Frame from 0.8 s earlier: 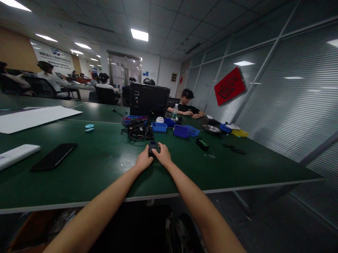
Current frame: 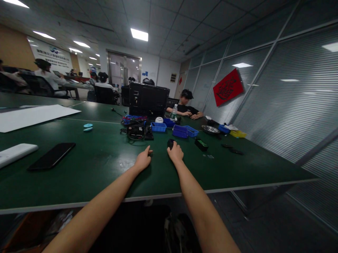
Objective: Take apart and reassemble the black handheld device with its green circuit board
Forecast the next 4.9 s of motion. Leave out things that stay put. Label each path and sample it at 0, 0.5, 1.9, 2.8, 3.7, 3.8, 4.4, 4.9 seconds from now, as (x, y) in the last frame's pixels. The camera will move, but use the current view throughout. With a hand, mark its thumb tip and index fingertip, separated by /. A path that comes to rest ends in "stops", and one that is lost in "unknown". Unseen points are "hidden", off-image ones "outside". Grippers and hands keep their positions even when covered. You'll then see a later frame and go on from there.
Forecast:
black handheld device casing: (171, 144) (175, 138) (155, 154) hidden (159, 156) (158, 156) (156, 152) (156, 152)
green circuit board with display: hidden (170, 145) (172, 144) (176, 145) (174, 145) (172, 146) (157, 147) (156, 148)
left hand: (148, 158)/(150, 145) (149, 158)/(151, 146) (151, 151)/(151, 148) unknown
right hand: (169, 147)/(174, 142) (173, 141)/(178, 135) (171, 148)/(174, 145) (179, 145)/(182, 145) (175, 148)/(179, 145) (173, 147)/(176, 145) (162, 150)/(161, 144) (162, 150)/(161, 145)

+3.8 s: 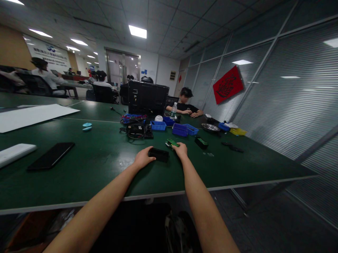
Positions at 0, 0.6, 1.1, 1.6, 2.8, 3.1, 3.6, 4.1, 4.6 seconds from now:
black handheld device casing: (158, 155) (156, 151) (156, 151) (155, 151) (173, 144) (169, 144) (165, 144) (162, 146) (149, 146)
green circuit board with display: (172, 144) (157, 146) (156, 147) (156, 149) (174, 142) (170, 143) hidden hidden hidden
left hand: (154, 158)/(153, 147) (152, 156)/(150, 146) (151, 155)/(149, 145) (150, 154)/(148, 144) (150, 154)/(149, 145) (151, 154)/(150, 146) (151, 154)/(150, 146) (151, 153)/(150, 146) (153, 152)/(144, 142)
right hand: (173, 146)/(176, 143) (162, 148)/(161, 143) (162, 149)/(160, 144) (159, 153)/(160, 144) (173, 145)/(178, 142) (170, 148)/(174, 142) (167, 148)/(167, 142) (170, 142)/(170, 140) (156, 148)/(154, 149)

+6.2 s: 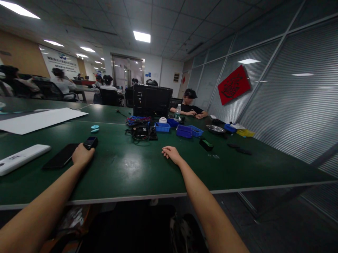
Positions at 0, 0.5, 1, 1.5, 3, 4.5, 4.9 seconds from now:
black handheld device casing: (91, 143) (117, 145) (147, 147) (161, 149) (175, 142) (165, 149) (166, 149)
left hand: (94, 149)/(87, 147) (119, 149)/(114, 146) (149, 153)/(144, 147) (160, 157)/(155, 145) (156, 156)/(159, 150) (164, 159)/(165, 149) (163, 159)/(165, 150)
right hand: (164, 150)/(162, 150) (164, 150)/(162, 150) (163, 151)/(162, 150) (167, 148)/(165, 149) (176, 146)/(180, 141) (177, 145)/(179, 143) (181, 145)/(183, 145)

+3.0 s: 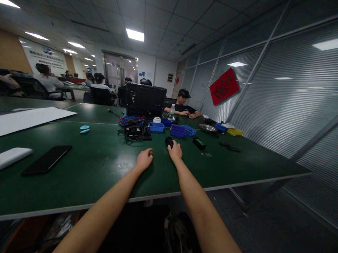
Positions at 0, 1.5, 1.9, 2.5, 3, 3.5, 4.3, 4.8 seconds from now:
black handheld device casing: (169, 142) (159, 149) (159, 149) (159, 149) (159, 151) (161, 151) (157, 152) (159, 156)
green circuit board with display: hidden (168, 143) (171, 143) (174, 143) (172, 143) (174, 142) (162, 146) (162, 147)
left hand: (150, 156)/(153, 150) (157, 159)/(158, 148) (157, 159)/(159, 150) (157, 159)/(159, 152) (157, 157)/(158, 152) (160, 165)/(165, 157) (155, 155)/(149, 142) (156, 159)/(155, 149)
right hand: (169, 145)/(173, 141) (171, 144)/(172, 142) (174, 145)/(176, 144) (175, 147)/(177, 144) (176, 144)/(177, 144) (172, 144)/(179, 141) (167, 150)/(165, 145) (164, 150)/(164, 146)

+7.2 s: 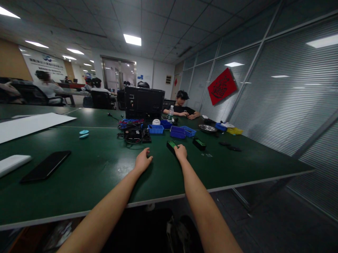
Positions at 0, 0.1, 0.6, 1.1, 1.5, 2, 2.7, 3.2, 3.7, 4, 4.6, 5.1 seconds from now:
black handheld device casing: (172, 148) (171, 148) (166, 147) (159, 147) (161, 149) (150, 149) (128, 148) (90, 147) (77, 147) (84, 148) (117, 149) (144, 149)
left hand: (151, 157)/(149, 148) (151, 157)/(149, 148) (152, 157)/(150, 149) (152, 157)/(150, 149) (152, 155)/(150, 149) (149, 155)/(145, 147) (126, 154)/(122, 148) (91, 152)/(85, 150) (82, 150)/(70, 150) (89, 151)/(76, 150) (119, 153)/(111, 151) (146, 154)/(140, 151)
right hand: (175, 146)/(176, 146) (173, 147)/(175, 146) (168, 151)/(171, 144) (155, 153)/(158, 147) (167, 146)/(164, 144) (157, 150)/(155, 152) (161, 150)/(160, 150) stops

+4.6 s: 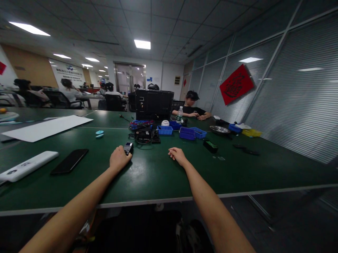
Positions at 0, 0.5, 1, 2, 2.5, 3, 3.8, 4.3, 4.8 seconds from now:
black handheld device casing: (128, 149) (153, 150) (165, 150) (175, 142) (164, 152) (165, 156) stops
left hand: (130, 153)/(124, 150) (156, 155)/(150, 151) (163, 162)/(165, 153) (160, 157)/(159, 149) (164, 157)/(162, 152) (165, 158)/(161, 155) (158, 152)/(156, 150) stops
right hand: (170, 151)/(168, 151) (170, 152)/(168, 151) (165, 151)/(168, 146) (180, 143)/(179, 142) (171, 149)/(167, 151) (176, 148)/(174, 149) (187, 147)/(191, 146) (187, 149)/(191, 147) (186, 145)/(187, 146)

